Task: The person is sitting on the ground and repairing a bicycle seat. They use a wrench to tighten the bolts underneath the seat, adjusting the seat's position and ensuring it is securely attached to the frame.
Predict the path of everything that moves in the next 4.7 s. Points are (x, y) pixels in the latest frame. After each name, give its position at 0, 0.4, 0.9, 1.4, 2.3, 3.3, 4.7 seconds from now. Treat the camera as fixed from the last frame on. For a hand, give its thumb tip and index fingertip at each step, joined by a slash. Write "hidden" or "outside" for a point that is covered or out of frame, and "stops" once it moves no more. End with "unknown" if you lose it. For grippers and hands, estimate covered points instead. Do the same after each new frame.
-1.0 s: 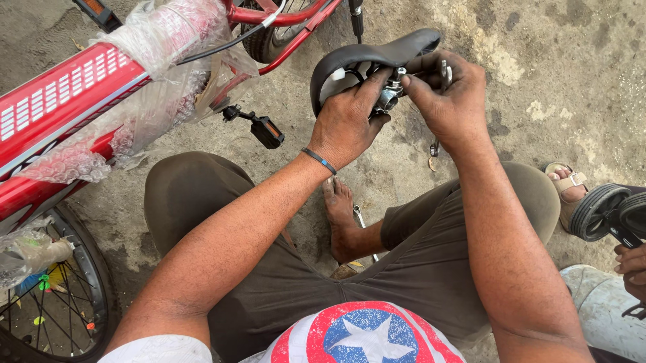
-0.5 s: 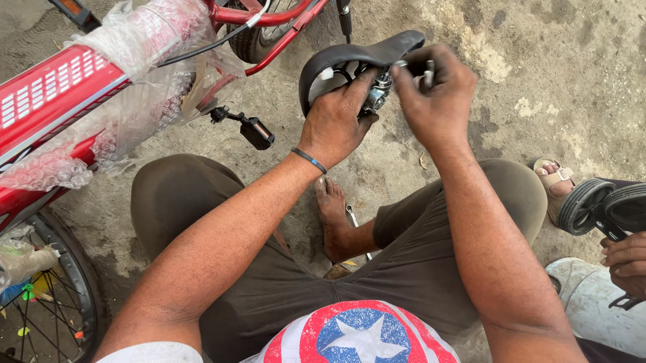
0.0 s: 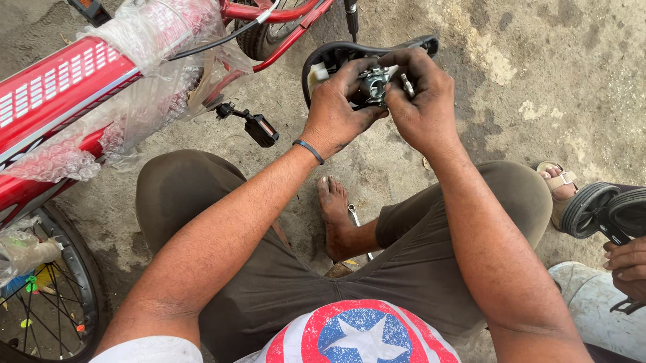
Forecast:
black bicycle seat with metal clamp: (365, 69) (370, 69) (355, 77) (346, 78) (354, 63) (339, 57) (356, 72)
small steel wrench: (409, 91) (409, 86) (400, 104) (431, 139) (401, 96) (413, 98) (421, 123)
left hand: (386, 113)/(375, 62) (385, 94)/(379, 56) (367, 79)/(366, 53) (359, 71)/(357, 61) (354, 56)/(360, 48) (336, 49)/(343, 37) (367, 88)/(363, 54)
right hand: (398, 84)/(387, 64) (397, 81)/(387, 50) (374, 99)/(388, 79) (360, 99)/(381, 93) (371, 92)/(391, 85) (406, 93)/(398, 81) (395, 79)/(405, 83)

